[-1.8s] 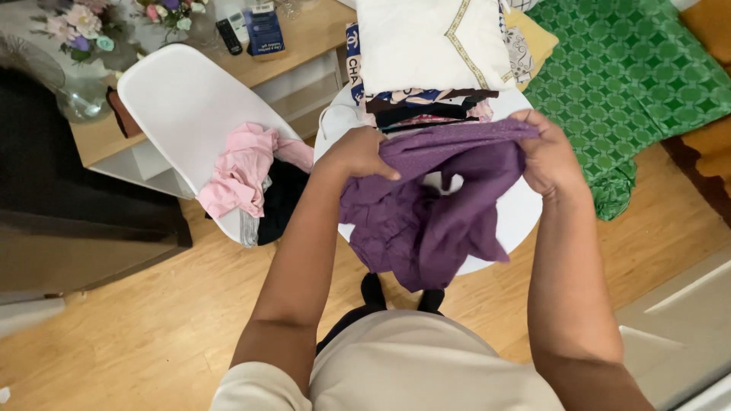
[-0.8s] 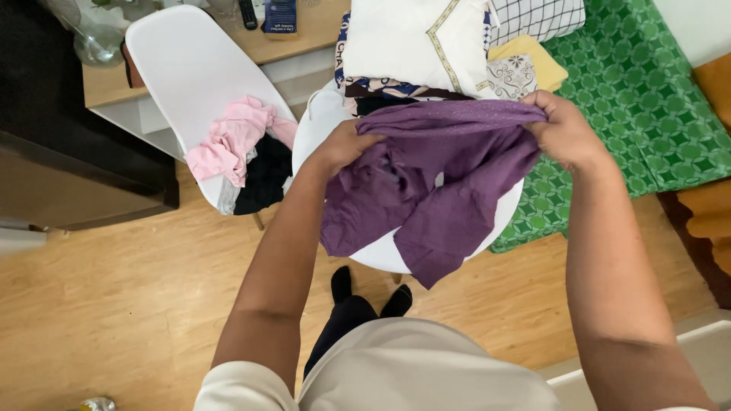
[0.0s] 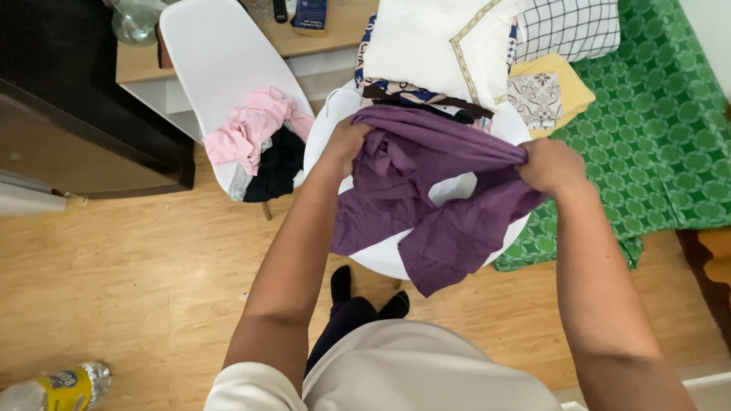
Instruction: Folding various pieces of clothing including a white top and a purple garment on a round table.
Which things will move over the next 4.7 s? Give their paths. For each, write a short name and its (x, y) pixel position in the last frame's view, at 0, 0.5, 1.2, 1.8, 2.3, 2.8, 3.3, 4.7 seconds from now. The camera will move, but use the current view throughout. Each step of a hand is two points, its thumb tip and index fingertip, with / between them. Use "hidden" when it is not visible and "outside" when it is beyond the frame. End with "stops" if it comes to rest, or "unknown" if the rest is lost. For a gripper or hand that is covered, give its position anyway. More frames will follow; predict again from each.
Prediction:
purple garment: (432, 166) (440, 141) (452, 128) (418, 159) (412, 212) (409, 210) stops
left hand: (374, 124)/(383, 116) (368, 103)/(369, 87) (362, 88)/(363, 74) (338, 207)/(334, 177) (317, 200)/(328, 183) (335, 188)/(327, 177) (340, 209)/(325, 202) (340, 197)/(335, 188)
right hand: (519, 170)/(516, 157) (521, 152)/(513, 135) (569, 114)/(557, 96) (460, 221)/(460, 203) (467, 255)/(467, 238) (462, 211)/(467, 202) (466, 230)/(470, 218) (486, 239)/(477, 227)

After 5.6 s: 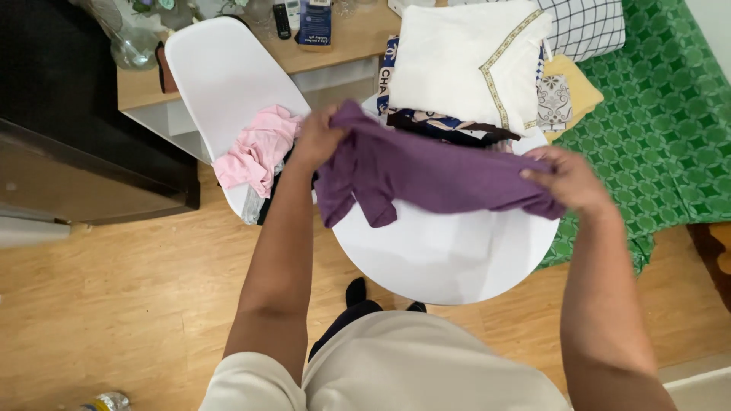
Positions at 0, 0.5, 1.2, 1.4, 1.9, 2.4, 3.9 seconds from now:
purple garment: (434, 171) (433, 178) (424, 212) (423, 213) (434, 207) (432, 200) (444, 214)
left hand: (347, 132)/(348, 118) (345, 211)/(339, 180) (335, 253)/(328, 232) (344, 231)/(329, 215) (423, 237)/(429, 214) (453, 227)/(451, 221) (407, 232)/(403, 225)
right hand: (523, 178)/(523, 164) (504, 230)/(504, 213) (498, 231)/(498, 226) (483, 232)/(491, 230) (465, 245)/(468, 231) (524, 228)/(517, 213) (604, 240)/(591, 245)

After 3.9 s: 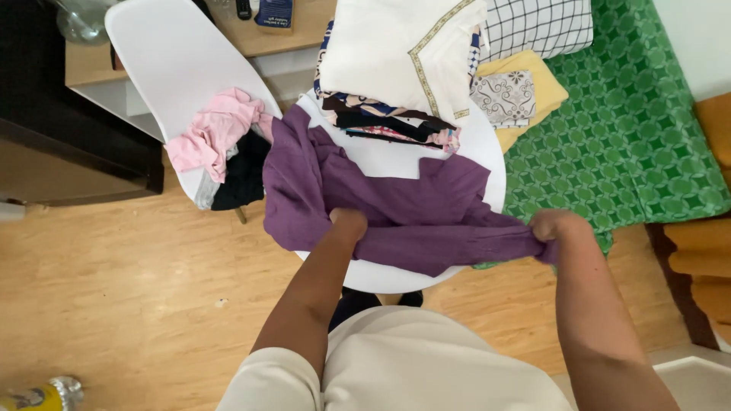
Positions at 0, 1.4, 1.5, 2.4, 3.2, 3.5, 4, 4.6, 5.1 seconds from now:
purple garment: (394, 208) (388, 213) (389, 215) (386, 207) (392, 194) (398, 189) (392, 197) (395, 195) (383, 197)
left hand: (359, 226)/(357, 219) (414, 227)/(413, 213) (427, 240)/(422, 219) (437, 260)/(443, 249) (459, 214)/(450, 209) (460, 234)/(447, 219) (444, 256)/(449, 250) (480, 250)/(479, 207) (441, 212)/(437, 209)
right hand: (542, 235)/(532, 239) (432, 204)/(419, 187) (428, 203)/(416, 183) (474, 185)/(471, 171) (432, 245)/(431, 224) (444, 218)/(451, 202) (478, 229)/(497, 221) (498, 202)/(517, 186) (476, 211)/(472, 203)

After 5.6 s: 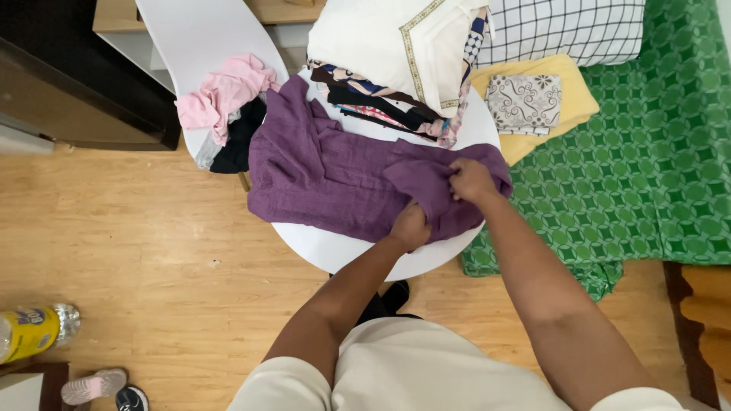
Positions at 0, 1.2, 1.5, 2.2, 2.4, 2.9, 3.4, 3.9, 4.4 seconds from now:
purple garment: (371, 180) (384, 183) (379, 182) (380, 192) (375, 194) (371, 193) (369, 201) (368, 210) (366, 210)
left hand: (428, 222)/(428, 201) (429, 267)/(452, 214) (445, 256)/(449, 205) (409, 238)/(406, 205) (365, 218)/(350, 201) (326, 211)/(296, 195) (298, 147)/(271, 131) (288, 128)/(275, 124) (333, 188)/(334, 178)
right hand: (453, 177)/(450, 164) (533, 229)/(507, 211) (508, 227)/(505, 208) (484, 220)/(516, 223) (384, 234)/(390, 204) (368, 240)/(378, 205) (322, 242)/(319, 211) (297, 209)/(300, 181) (344, 174)/(352, 157)

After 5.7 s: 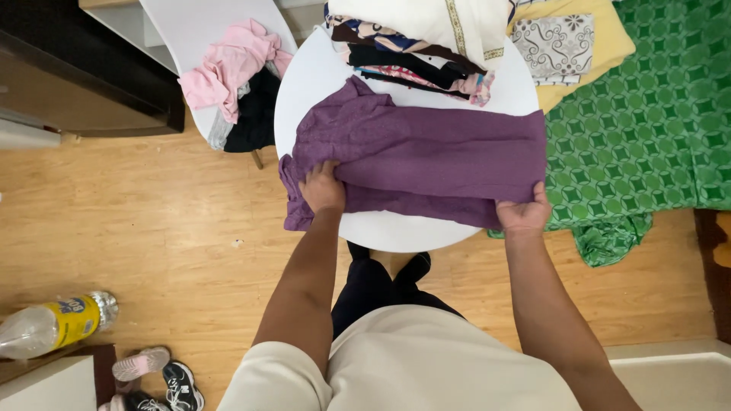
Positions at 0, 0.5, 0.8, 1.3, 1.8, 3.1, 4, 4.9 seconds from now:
purple garment: (413, 158) (420, 158) (421, 154) (421, 157) (421, 177) (408, 169) (400, 170) (393, 174)
left hand: (331, 177)/(336, 164) (325, 171)/(323, 169) (347, 176)/(343, 160) (390, 189)/(378, 160) (404, 148)/(410, 131) (316, 111)/(320, 100) (293, 167)/(277, 139) (334, 124)/(311, 108)
right hand: (537, 184)/(526, 168) (540, 203)/(537, 195) (503, 186)/(555, 176) (424, 212)/(429, 180) (419, 156)/(418, 129) (440, 158)/(438, 147) (464, 195)/(460, 183) (393, 160)/(401, 141)

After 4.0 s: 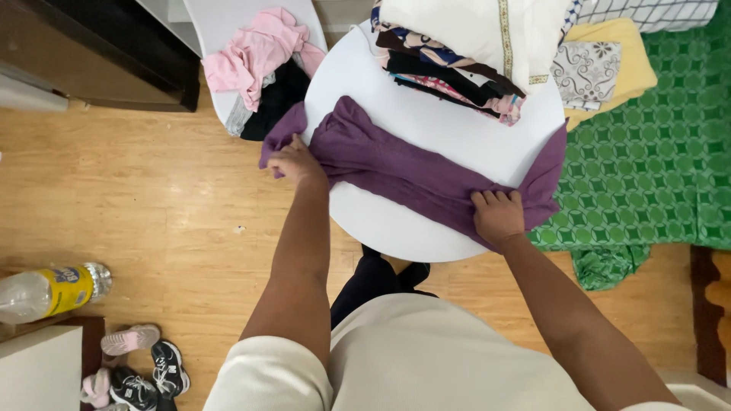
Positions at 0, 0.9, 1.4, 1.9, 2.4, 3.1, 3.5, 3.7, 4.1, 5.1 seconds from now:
purple garment: (417, 177) (410, 180) (416, 174) (413, 172) (407, 171) (417, 169) (419, 166) (422, 164) (418, 160) (427, 176)
left hand: (307, 164)/(294, 133) (353, 124)/(331, 106) (333, 107)/(322, 93) (405, 183)/(415, 150) (454, 189)/(464, 171) (449, 176)/(455, 174) (454, 174)/(460, 171) (459, 179)/(465, 163) (483, 181)/(477, 170) (437, 184)/(420, 153)
right hand: (479, 208)/(476, 195) (411, 166)/(420, 147) (401, 162)/(401, 141) (433, 193)/(442, 182) (480, 192)/(477, 182) (535, 226)/(535, 213) (527, 246)/(528, 237) (528, 258)/(530, 252) (524, 212)/(538, 189) (447, 221)/(462, 186)

